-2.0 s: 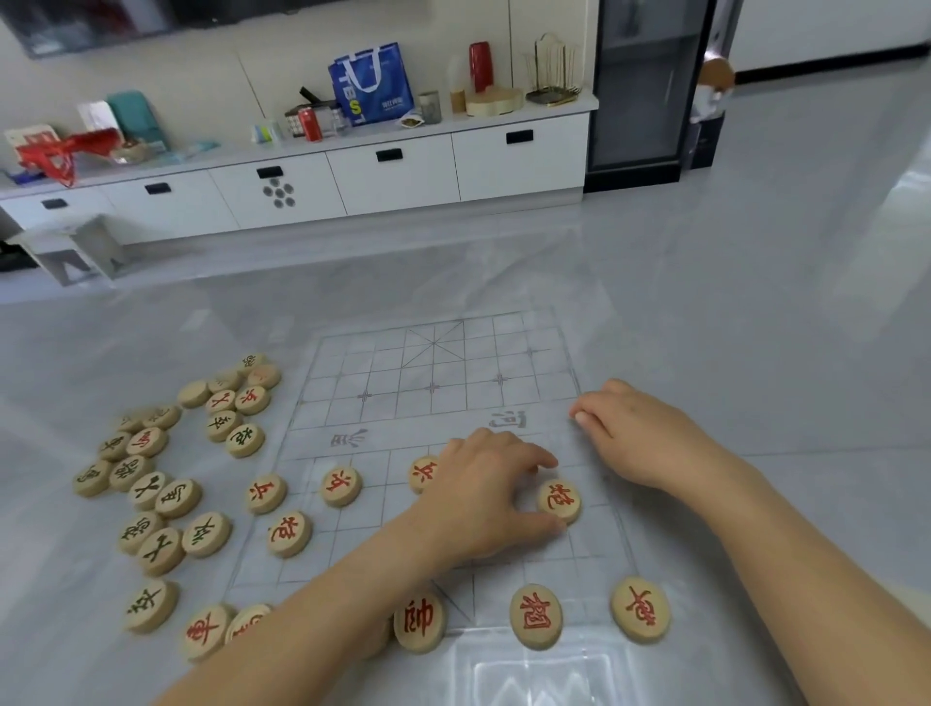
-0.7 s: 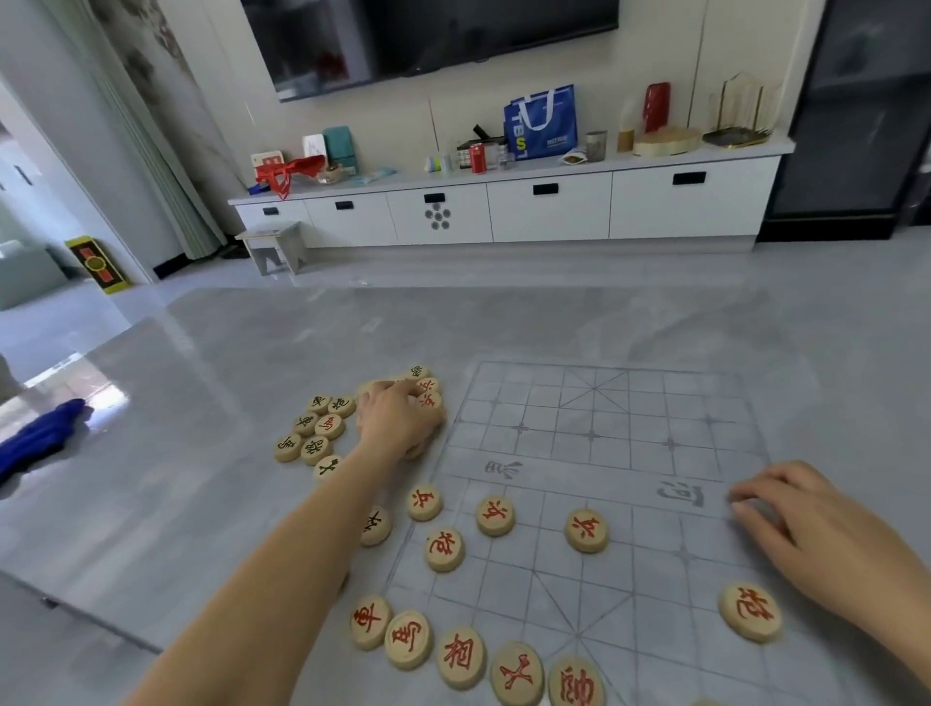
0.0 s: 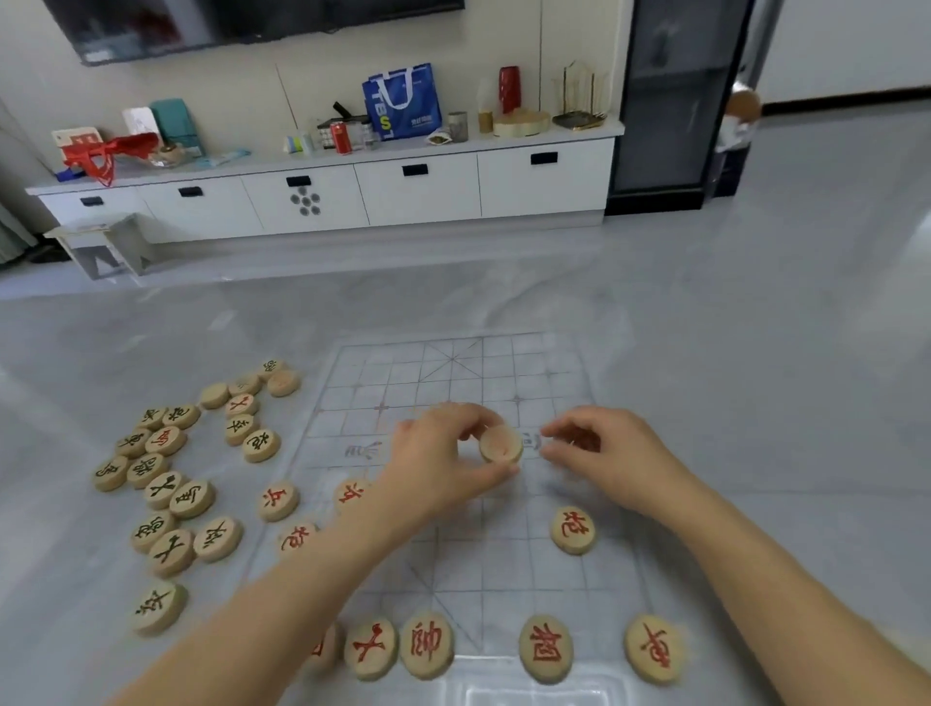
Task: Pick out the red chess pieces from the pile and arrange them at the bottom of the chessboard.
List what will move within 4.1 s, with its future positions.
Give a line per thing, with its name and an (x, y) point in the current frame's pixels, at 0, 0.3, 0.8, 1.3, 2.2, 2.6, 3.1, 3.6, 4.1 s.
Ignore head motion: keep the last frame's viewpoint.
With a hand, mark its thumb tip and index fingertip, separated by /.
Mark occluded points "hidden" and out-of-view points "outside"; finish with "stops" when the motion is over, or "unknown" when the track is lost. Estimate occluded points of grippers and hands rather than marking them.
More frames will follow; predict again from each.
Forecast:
red soldier chess piece: (500, 444) (555, 451) (623, 485) (606, 487) stops
red advisor chess piece: (242, 406) (242, 406) (242, 406) (242, 406) (242, 402) (316, 420) (456, 575) (486, 640) (494, 641)
left hand: (518, 460)/(506, 425) (573, 470)/(561, 424) (466, 465)/(450, 428) (273, 445)/(260, 433) (245, 402)/(224, 406) (323, 420)/(310, 407) (466, 602)/(467, 538) (496, 665)/(493, 606) (352, 489)/(338, 468)
right hand: (537, 440)/(539, 438) (551, 421)/(543, 431) (610, 459)/(617, 471) (597, 465)/(605, 474) (621, 487)/(596, 461) (609, 476)/(607, 471) (604, 469)/(604, 462) (601, 465)/(600, 458) (621, 479)/(614, 475)

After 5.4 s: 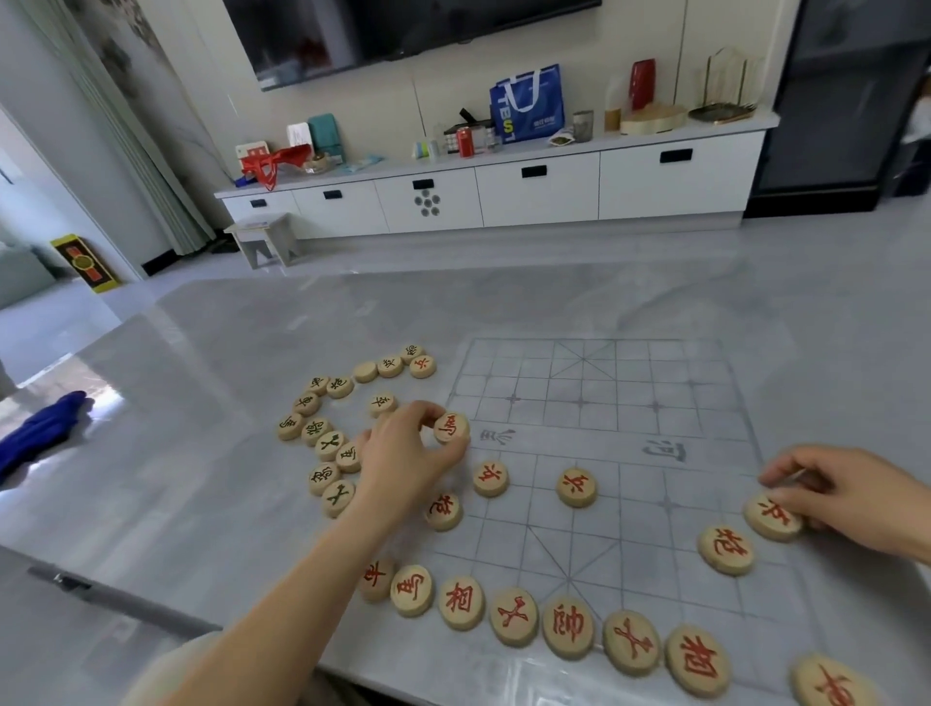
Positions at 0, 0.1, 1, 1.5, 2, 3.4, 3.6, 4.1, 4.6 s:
red horse chess piece: (451, 428) (480, 439) (765, 673) (758, 672) stops
red soldier chess piece: (422, 365) (422, 365) (422, 365) (422, 365) (419, 363) (646, 484) (655, 493) (663, 499) (665, 500)
left hand: (463, 427)/(447, 411) (497, 443)/(479, 420) outside/(760, 641) (728, 641)/(677, 538) (431, 370)/(409, 359) (665, 497)/(646, 460) (676, 506)/(661, 462) (682, 516)/(662, 461) (402, 412)/(401, 410)
right hand: (771, 505)/(760, 494) (768, 501)/(765, 495) (758, 486)/(759, 481) (750, 489)/(752, 484) (791, 512)/(802, 499) (758, 491)/(756, 482) (755, 491)/(757, 482) (755, 487)/(753, 479) (742, 435)/(774, 479)

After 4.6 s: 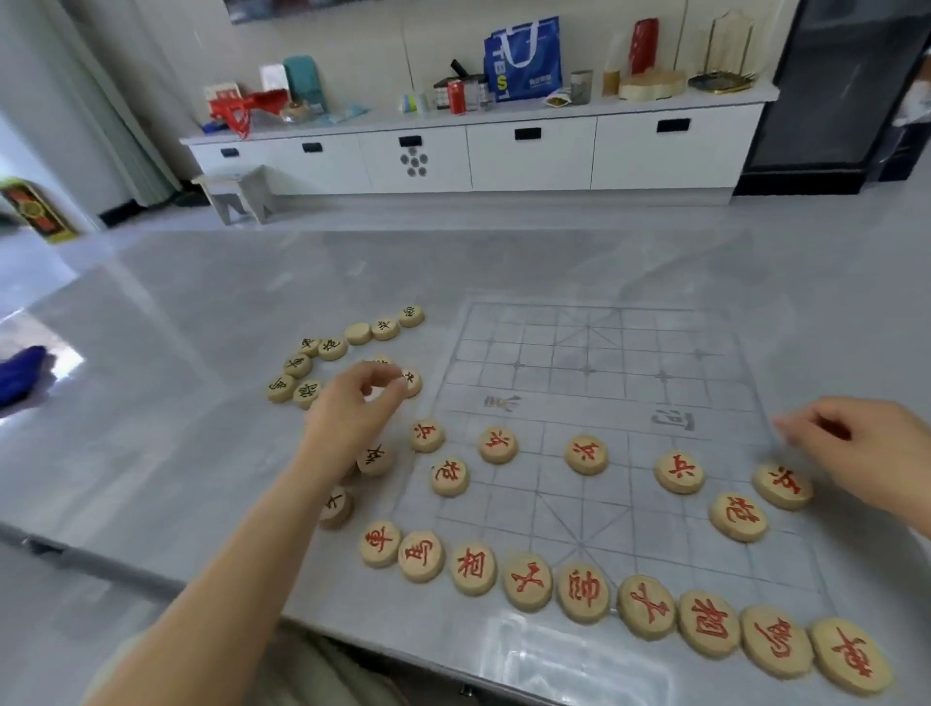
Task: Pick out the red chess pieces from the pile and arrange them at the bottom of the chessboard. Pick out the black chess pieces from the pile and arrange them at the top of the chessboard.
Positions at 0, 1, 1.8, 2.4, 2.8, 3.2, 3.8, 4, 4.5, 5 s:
black soldier chess piece: (358, 333) (358, 333) (358, 333) (358, 333) (387, 297) (457, 288) (499, 323) (500, 340) (452, 356) (454, 358)
black cannon chess piece: (409, 383) hidden (423, 348) (426, 337) (429, 329) (431, 321) stops
black soldier chess piece: (374, 459) (374, 459) (408, 365) (411, 350) (413, 338) stops
black soldier chess piece: (335, 505) (335, 505) (377, 394) (404, 399) stops
black general chess piece: (307, 393) (307, 393) (307, 393) (307, 393) (363, 334) (374, 337) stops
black horse chess piece: (281, 387) (281, 387) (281, 387) (319, 379) (346, 373) (354, 376) stops
black chariot chess piece: (297, 365) (297, 365) (297, 365) (297, 365) (342, 343) stops
black advisor chess piece: (325, 408) (325, 408) (364, 355) (372, 355) stops
black advisor chess piece: (337, 461) (337, 461) (381, 376) (389, 384) stops
black horse chess piece: (350, 420) (350, 420) (392, 358) stops
left hand: (409, 376)/(406, 374) (303, 486)/(288, 407) (396, 367)/(359, 348) (224, 346)/(269, 335) (281, 325)/(336, 319) (278, 334)/(332, 332) (303, 339)/(343, 336) stops
right hand: (762, 408)/(789, 452) (327, 479)/(302, 381) (400, 378)/(435, 335) (370, 323)/(367, 311) (387, 281)/(388, 298) (467, 280)/(457, 278) (488, 323)/(495, 317) (485, 340)/(493, 326) (436, 363)/(446, 344) (465, 328)/(445, 309)

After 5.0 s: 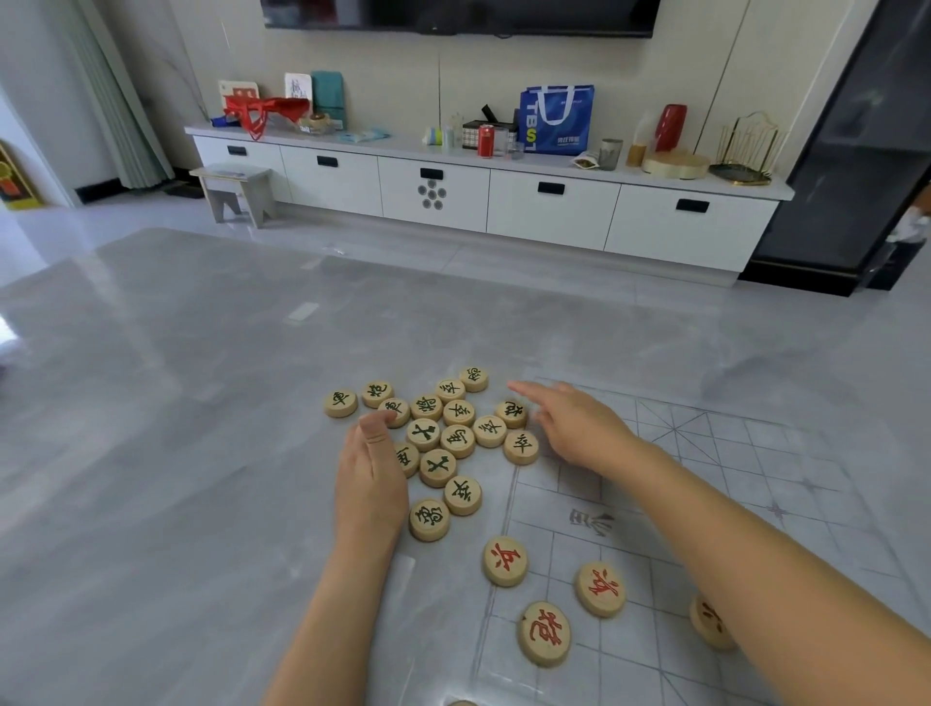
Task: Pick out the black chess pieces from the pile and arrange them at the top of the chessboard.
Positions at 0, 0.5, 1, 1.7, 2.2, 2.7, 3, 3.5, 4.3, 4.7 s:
black cannon chess piece: (511, 413) (551, 420) (566, 429) stops
black soldier chess piece: (490, 429) (490, 429) (490, 429) (558, 411) (602, 462) stops
black soldier chess piece: (463, 495) (463, 495) (463, 495) (463, 495) (463, 495) (463, 495) (463, 495) (461, 492) (673, 509) (746, 501)
right hand: (533, 409)/(508, 382) (538, 431)/(546, 403) (546, 439)/(553, 386) (546, 414)/(555, 390) (586, 463)/(594, 440) (510, 475)/(513, 439) (531, 418)/(530, 398) (446, 501)/(452, 455) (665, 518)/(665, 485) (735, 506)/(741, 478)

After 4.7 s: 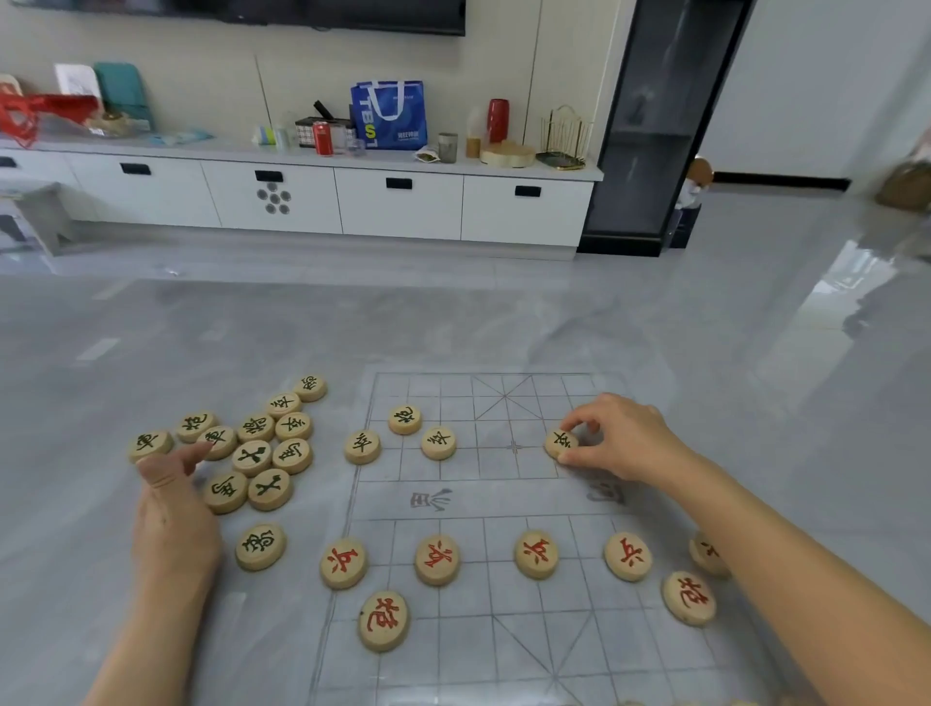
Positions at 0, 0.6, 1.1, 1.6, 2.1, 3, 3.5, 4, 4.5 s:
black soldier chess piece: (561, 444) (585, 439) stops
black elephant chess piece: (260, 546) (260, 546) (260, 546) (262, 543) (325, 493) stops
left hand: (133, 459)/(212, 438) (131, 461)/(211, 439) (124, 460)/(209, 438) (123, 463)/(209, 434) (122, 463)/(206, 436) (297, 474)/(227, 433) stops
right hand: (553, 451)/(557, 426) (577, 446)/(581, 423) (383, 482)/(384, 440) (247, 560)/(259, 508) (303, 505)/(321, 467) (325, 391)/(304, 358) (300, 398)/(278, 362) (286, 401)/(268, 375) (256, 426)/(255, 402)

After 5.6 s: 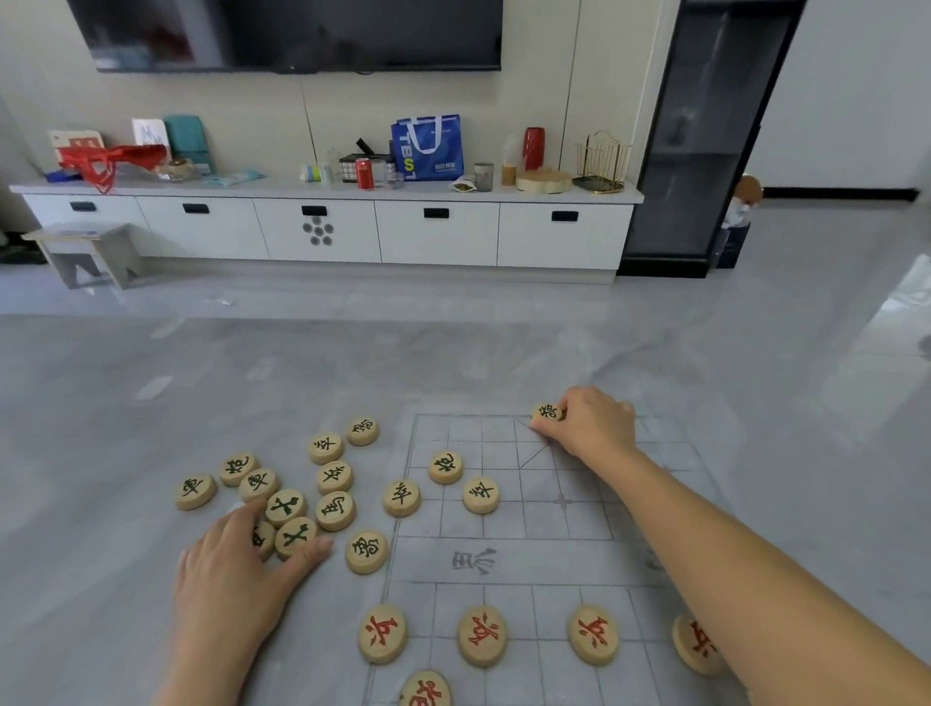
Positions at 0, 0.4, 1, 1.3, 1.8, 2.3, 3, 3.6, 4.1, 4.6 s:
black chariot chess piece: (195, 491) (195, 491) (195, 488) (208, 478) (370, 409) (419, 415) (410, 418) stops
black horse chess piece: (262, 537) (262, 537) (262, 537) (262, 537) (262, 537) (262, 537) (263, 546) (264, 554) (267, 542) (307, 510)
left hand: (333, 536)/(263, 497) (327, 536)/(259, 496) (257, 526)/(239, 531) (267, 522)/(245, 526) (272, 510)/(236, 510) (329, 524)/(273, 484) (344, 547)/(290, 495) (304, 563)/(267, 498) (290, 544)/(270, 511) (315, 530)/(298, 464)
right hand: (531, 416)/(566, 420) (497, 409)/(544, 390) (189, 502)/(202, 459) (196, 490)/(209, 451) (359, 419)/(376, 391) (404, 421)/(430, 406) (422, 455)/(436, 412) (366, 568)/(365, 509) (328, 530)/(334, 488) (312, 492)/(311, 485)

